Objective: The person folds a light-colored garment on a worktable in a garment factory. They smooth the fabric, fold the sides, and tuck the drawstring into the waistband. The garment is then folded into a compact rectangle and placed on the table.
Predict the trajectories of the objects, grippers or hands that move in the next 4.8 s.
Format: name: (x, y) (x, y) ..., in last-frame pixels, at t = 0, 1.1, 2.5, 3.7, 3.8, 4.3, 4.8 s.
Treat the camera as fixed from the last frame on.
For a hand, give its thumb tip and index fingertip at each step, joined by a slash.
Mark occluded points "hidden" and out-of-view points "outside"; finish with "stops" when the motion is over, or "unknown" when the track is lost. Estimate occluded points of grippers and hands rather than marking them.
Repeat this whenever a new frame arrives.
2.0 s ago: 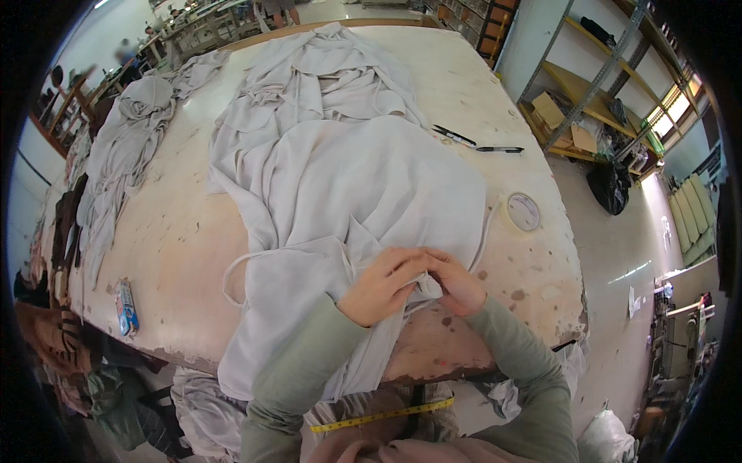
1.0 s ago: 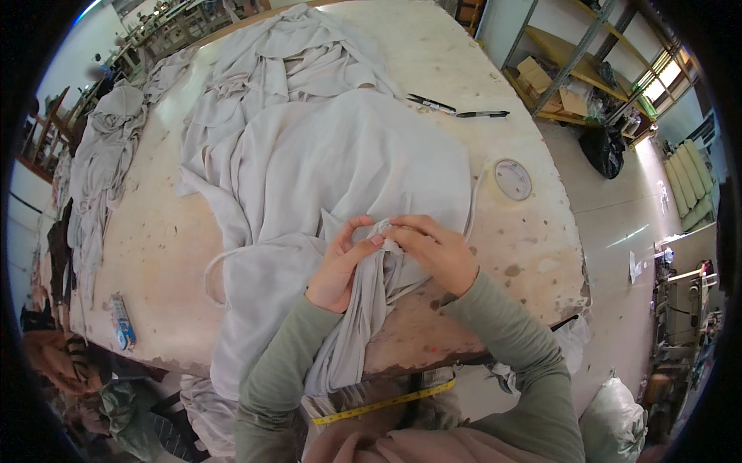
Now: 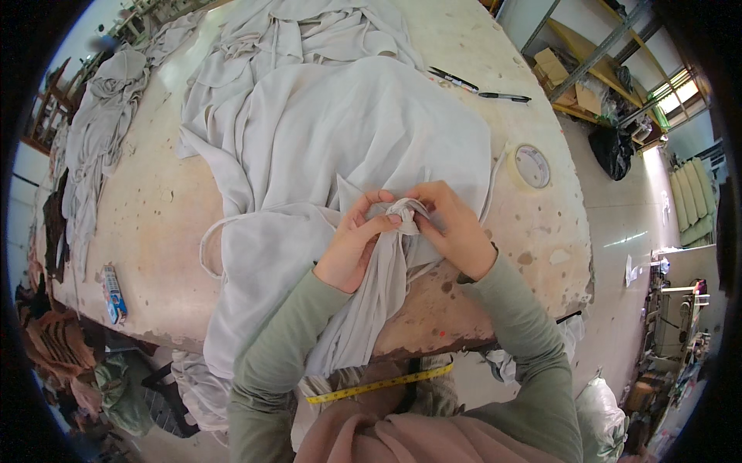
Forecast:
left hand: (397, 218)/(392, 197) (420, 229)/(411, 205) (395, 219)/(394, 213) (391, 243)/(400, 229) (396, 239)/(403, 224) (406, 223)/(401, 210) (401, 217)/(407, 213)
right hand: (419, 217)/(409, 193) (423, 212)/(414, 210) (410, 225)/(406, 210) (423, 223)/(416, 215) (421, 226)/(418, 218) (427, 208)/(418, 209) (420, 212)/(414, 212)

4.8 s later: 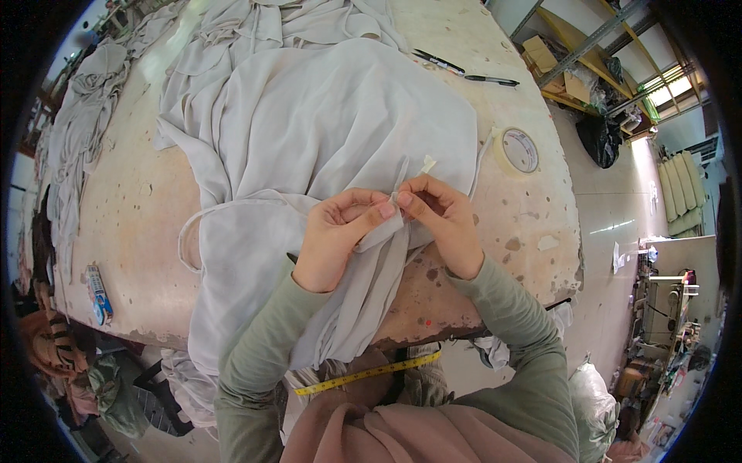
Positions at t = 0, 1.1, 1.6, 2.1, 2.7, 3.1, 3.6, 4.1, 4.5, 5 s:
light grey garment with drawstrings: (319, 188) (303, 183) (303, 183) (303, 183) (303, 183) (301, 185) (307, 185) (306, 186) (308, 179) (310, 179)
roll of masking tape: (517, 150) (510, 131) (400, 196) (381, 206) (440, 179) (518, 141) stops
small piece of masking tape: hidden hidden hidden (436, 225) (495, 149) (468, 137) (431, 124) (423, 137) (413, 165) (399, 173)
left hand: (382, 202)/(389, 198) (326, 177)/(319, 159) (407, 237)/(401, 201) (407, 245)/(417, 230) (362, 187)/(365, 162) (378, 189)/(360, 161) (389, 197)/(381, 175) (375, 193)/(372, 190) (379, 200)/(376, 189) (381, 208)/(380, 199)
right hand: (403, 196)/(397, 197) (514, 146)/(516, 137) (426, 208)/(426, 186) (435, 214)/(445, 205) (469, 166)/(495, 134) (481, 142)/(509, 109) (412, 183)/(442, 133) (433, 154)/(437, 131) (420, 172)/(421, 159) (398, 189)/(403, 163)

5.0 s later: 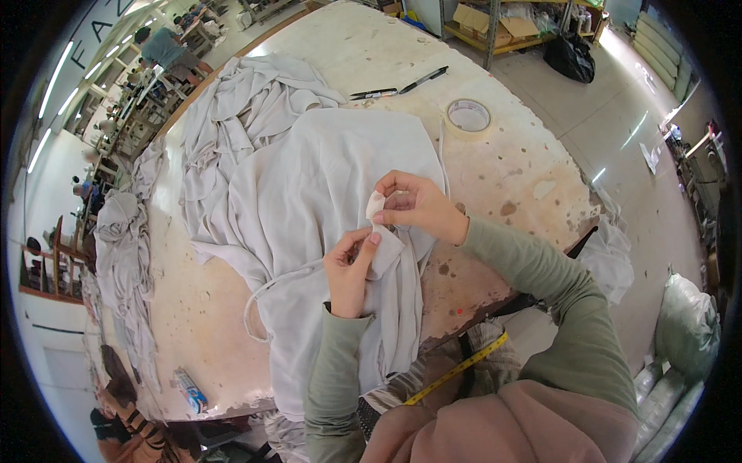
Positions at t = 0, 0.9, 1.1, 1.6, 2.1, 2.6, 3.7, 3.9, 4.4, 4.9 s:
light grey garment with drawstrings: (318, 241) (318, 238) (319, 238) (321, 232) (323, 233) (329, 234) (341, 249) (339, 247) (325, 263) (326, 268)
small piece of masking tape: (374, 205) (382, 208) (376, 215) (373, 224) (371, 224) hidden (363, 229) hidden hidden hidden
left hand: (376, 238)/(375, 230) (377, 238)/(373, 229) (375, 236)/(375, 228) (372, 233)/(359, 225) (374, 234)/(365, 227) (389, 248)/(387, 255) (356, 251)/(346, 230) (367, 268)/(367, 245) (359, 274)/(356, 261) (365, 264)/(359, 244)
right hand: (378, 218)/(375, 196) (384, 214)/(383, 198) (382, 220)/(379, 204) (379, 221)/(374, 217) (380, 225)/(373, 217) (410, 163)/(408, 159) (370, 227)/(362, 226) (373, 242)/(357, 240) (383, 266)/(365, 228) (392, 255)/(376, 246)

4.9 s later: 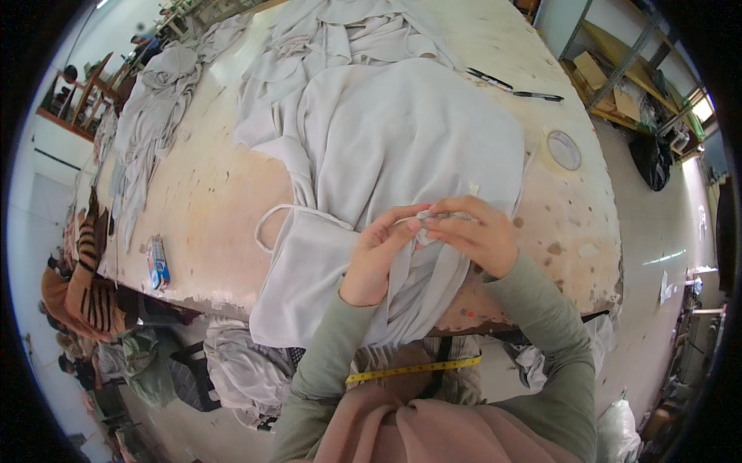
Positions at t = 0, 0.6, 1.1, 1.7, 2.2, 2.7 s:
light grey garment with drawstrings: (373, 206) (374, 209) (358, 214) (354, 210) (358, 206) (350, 227)
left hand: (420, 224)/(418, 202) (325, 216)/(324, 208) (311, 225)/(315, 209) (155, 161)/(148, 151) (423, 304)/(412, 282) (144, 251)/(141, 231)
right hand: (445, 230)/(437, 212) (517, 177)/(520, 168) (386, 211)/(392, 204) (543, 167)/(546, 149) (544, 180)/(552, 168) (579, 158)/(575, 154)

